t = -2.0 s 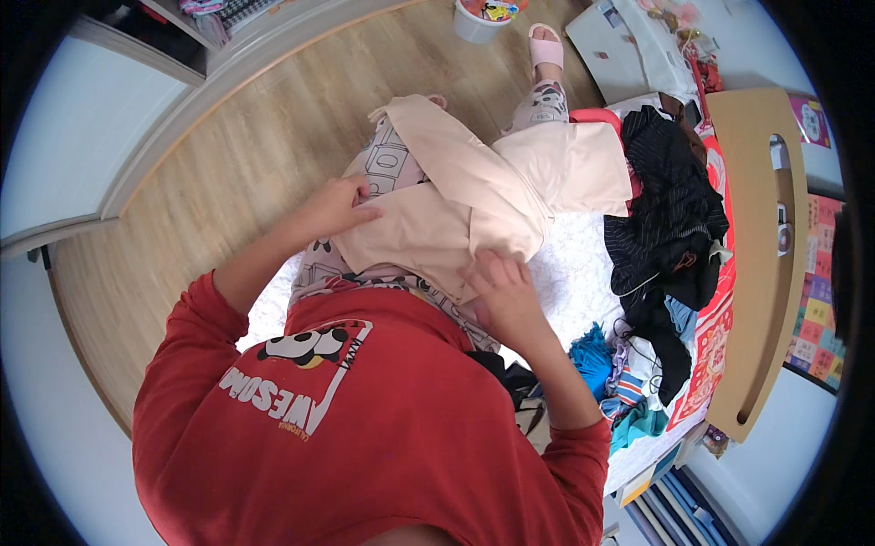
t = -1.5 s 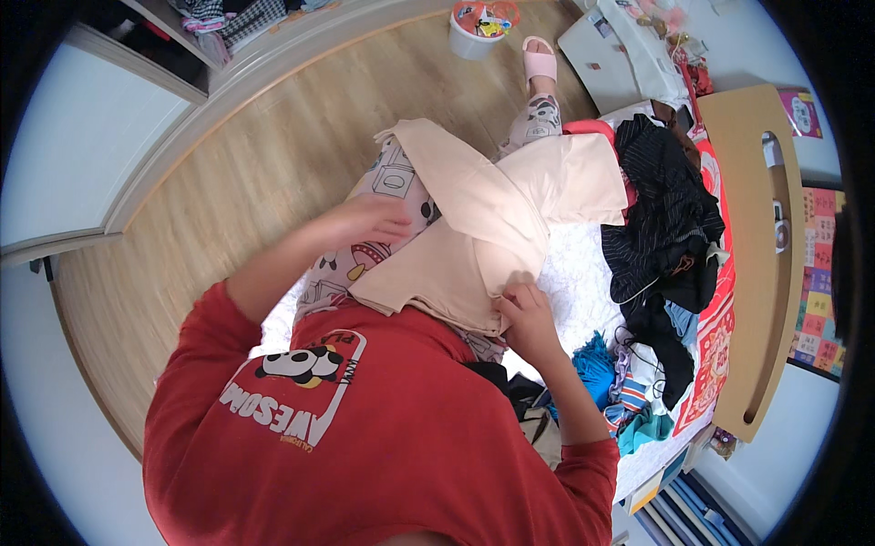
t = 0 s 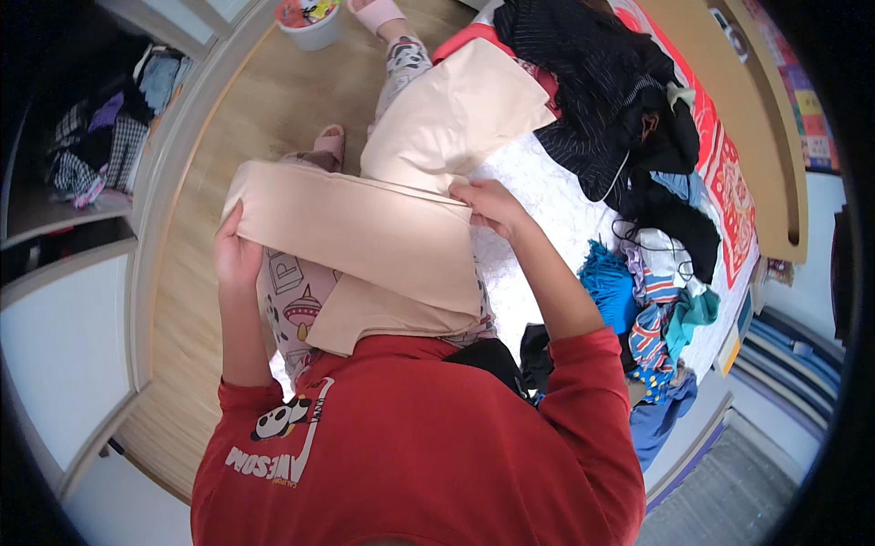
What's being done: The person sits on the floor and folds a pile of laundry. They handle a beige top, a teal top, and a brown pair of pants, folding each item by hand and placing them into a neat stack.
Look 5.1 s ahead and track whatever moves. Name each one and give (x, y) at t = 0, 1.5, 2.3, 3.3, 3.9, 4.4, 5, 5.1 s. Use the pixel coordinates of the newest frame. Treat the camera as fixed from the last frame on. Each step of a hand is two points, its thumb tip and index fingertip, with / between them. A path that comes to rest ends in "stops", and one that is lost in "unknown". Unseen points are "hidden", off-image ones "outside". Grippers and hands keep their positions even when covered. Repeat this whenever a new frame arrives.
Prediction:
beige top: (403, 212) (377, 216) (431, 221) (423, 224) (410, 233) (426, 227) (410, 191) (408, 192)
left hand: (234, 205)/(248, 190) (435, 313)/(451, 293) (366, 203)/(374, 200) (388, 193)/(395, 164) (377, 184)/(401, 176) (383, 175)/(381, 158) (469, 261)/(476, 228) (454, 254)/(461, 229)
right hand: (456, 188)/(455, 189) (451, 200)/(434, 194) (530, 242)/(528, 237) (527, 236)/(519, 228) (514, 258)/(500, 245) (522, 231)/(524, 236) (521, 240)/(524, 236) (499, 230)/(498, 225)

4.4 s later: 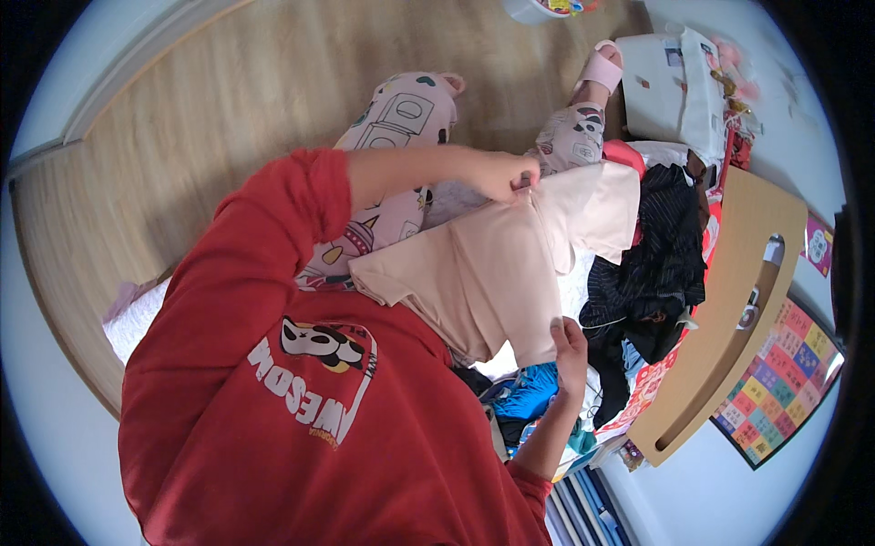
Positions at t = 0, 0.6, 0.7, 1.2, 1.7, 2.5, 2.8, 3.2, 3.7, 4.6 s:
beige top: (502, 259) (519, 226) (528, 234) (540, 243) (538, 250) (533, 244) (564, 247) (559, 232) (552, 234) (556, 224)
left hand: (518, 199)/(529, 185) (513, 314)/(537, 298) (517, 305)/(533, 292) (500, 269)/(516, 237) (486, 218)/(492, 196) (475, 233)/(481, 250) (482, 272)/(518, 269) (480, 244)/(504, 226) (507, 206)/(508, 182) (470, 191)/(500, 220)
right hand: (555, 323)/(549, 323) (549, 326)/(549, 324) (552, 314)/(549, 307) (532, 283)/(539, 272) (544, 310)/(553, 306) (531, 288)/(529, 278) (534, 300)/(543, 287) (514, 325)/(525, 310) (486, 339)/(501, 329) (508, 315)/(512, 296)

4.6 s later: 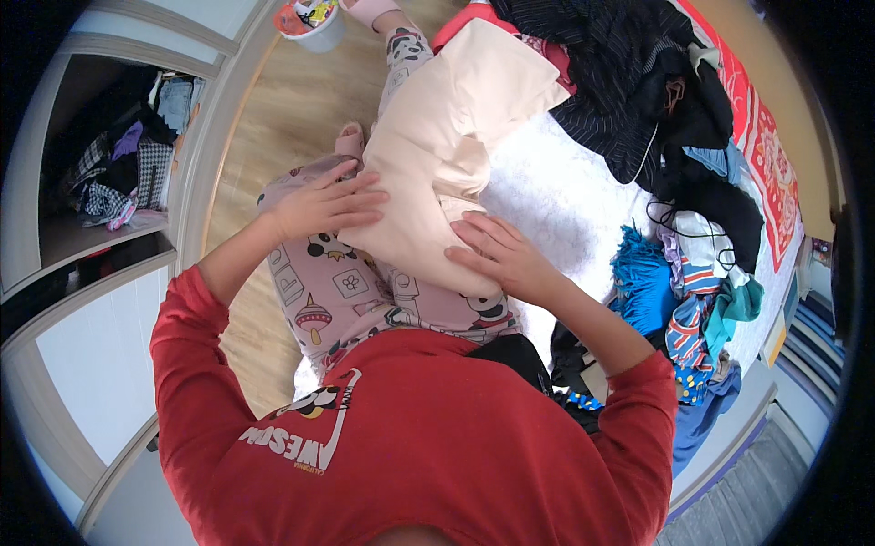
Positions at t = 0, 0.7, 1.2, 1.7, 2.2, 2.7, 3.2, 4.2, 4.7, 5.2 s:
beige top: (427, 157) (426, 59) hidden hidden (357, 292) (338, 219) (332, 218) (326, 216) (251, 92) (359, 278)
left hand: (346, 219)/(377, 212) (324, 86)/(343, 61) unknown
right hand: (482, 266)/(456, 251) (510, 62)/(491, 46) unknown

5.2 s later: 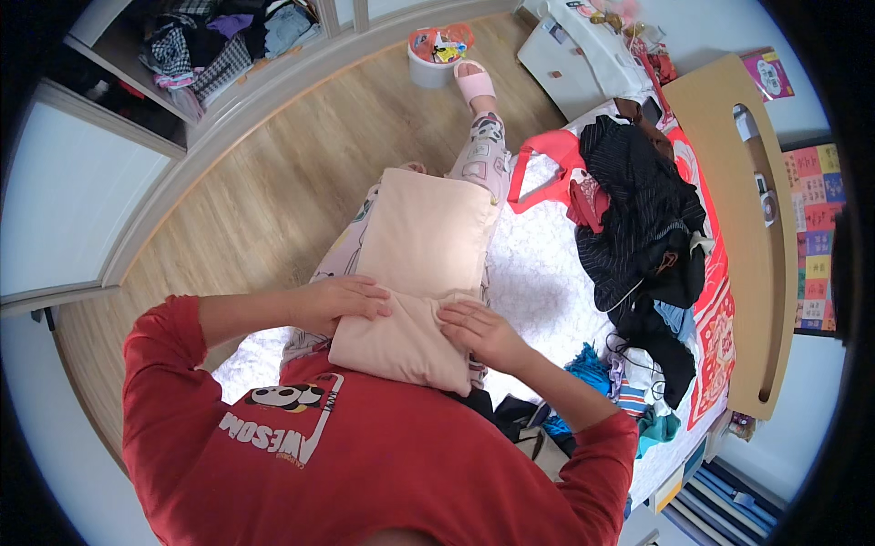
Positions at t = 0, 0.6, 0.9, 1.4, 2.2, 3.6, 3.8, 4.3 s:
beige top: (417, 276) (436, 227) (434, 222) (492, 183) (529, 307) (543, 289) stops
teal lace-trimmed top: (656, 429) (656, 429) (656, 429) (656, 429) (656, 429) (639, 436) (680, 477) (788, 392)
left hand: (362, 320)/(385, 309) (381, 218)/(387, 220) (378, 205)/(371, 204) (435, 178)/(443, 135) (517, 260)/(510, 243) (488, 254)/(492, 252) (476, 231)/(476, 229) (762, 271)/(783, 139)
right hand: (461, 338)/(449, 323) (477, 252)/(469, 247) (479, 237)/(486, 235) (541, 235)/(566, 190) (553, 326)/(570, 320) (662, 456)/(654, 456) (727, 509)/(731, 497) unknown

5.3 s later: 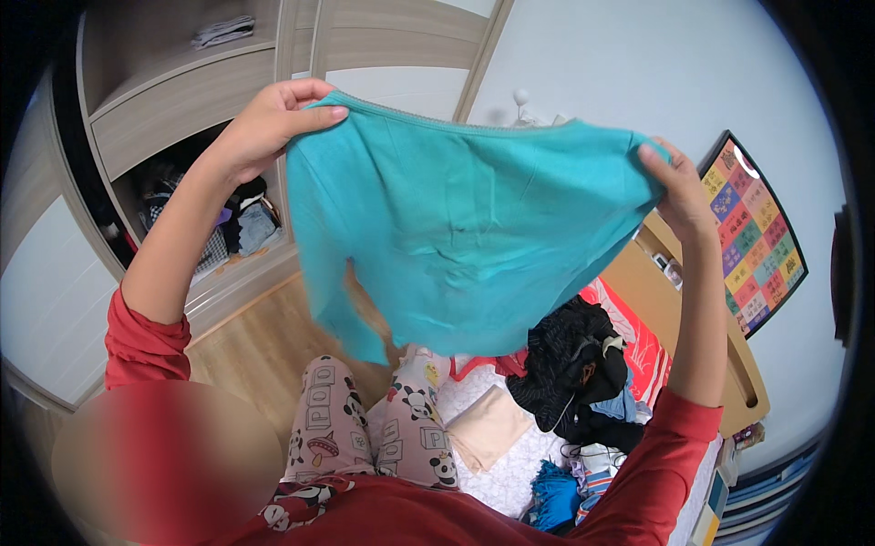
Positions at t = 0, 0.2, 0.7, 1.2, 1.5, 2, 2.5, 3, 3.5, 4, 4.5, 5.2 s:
teal lace-trimmed top: (458, 225) (449, 214) (449, 225) (433, 194) (435, 202) (445, 216) (459, 227) (473, 299) (503, 292) (520, 310) (524, 531) (430, 303)
left hand: (347, 109)/(347, 111) (343, 107)/(344, 116) (346, 63)/(351, 73) (317, 27)/(325, 46) (301, 24)/(309, 43) (289, 39)/(294, 52) (313, 65)/(318, 82) (370, 68)/(381, 94) (412, 154)/(428, 163) (438, 134)/(459, 153) unknown
right hand: (643, 144)/(631, 148) (623, 158)/(615, 161) (630, 129)/(614, 132) (620, 120)/(606, 123) (621, 111)/(606, 112) (616, 121)/(600, 121) (628, 121)/(611, 118) (516, 235)/(503, 207) (541, 184)/(508, 170) (580, 204)/(538, 185) (598, 522)/(595, 533) (498, 136)/(516, 134)

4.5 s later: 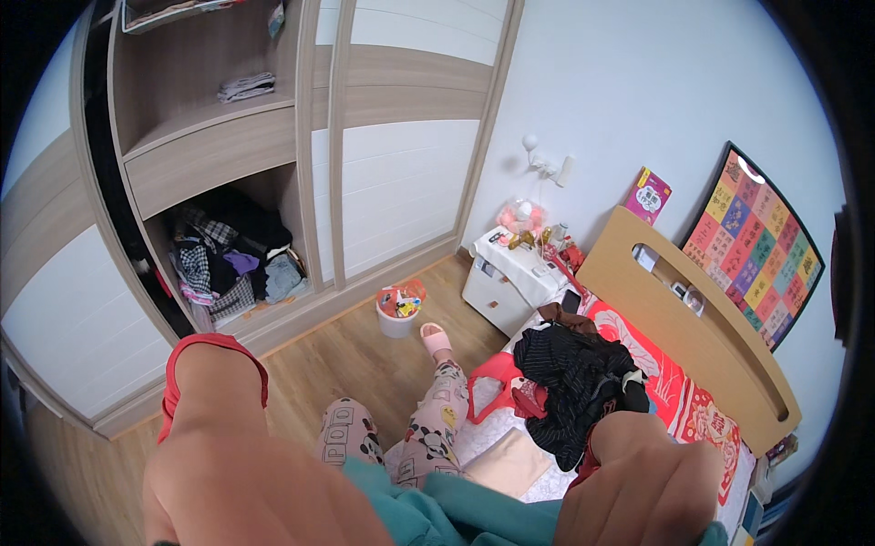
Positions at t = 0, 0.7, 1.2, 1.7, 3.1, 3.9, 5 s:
teal lace-trimmed top: (458, 516) (404, 309) (398, 311) (376, 321) (371, 250) (414, 265) (385, 269)
right hand: (549, 526)/(548, 539) (469, 184)/(488, 179) (446, 233)/(455, 204) (407, 260)/(429, 209) (590, 133)/(572, 143) (572, 175)/(567, 171) (543, 176)/(554, 180)

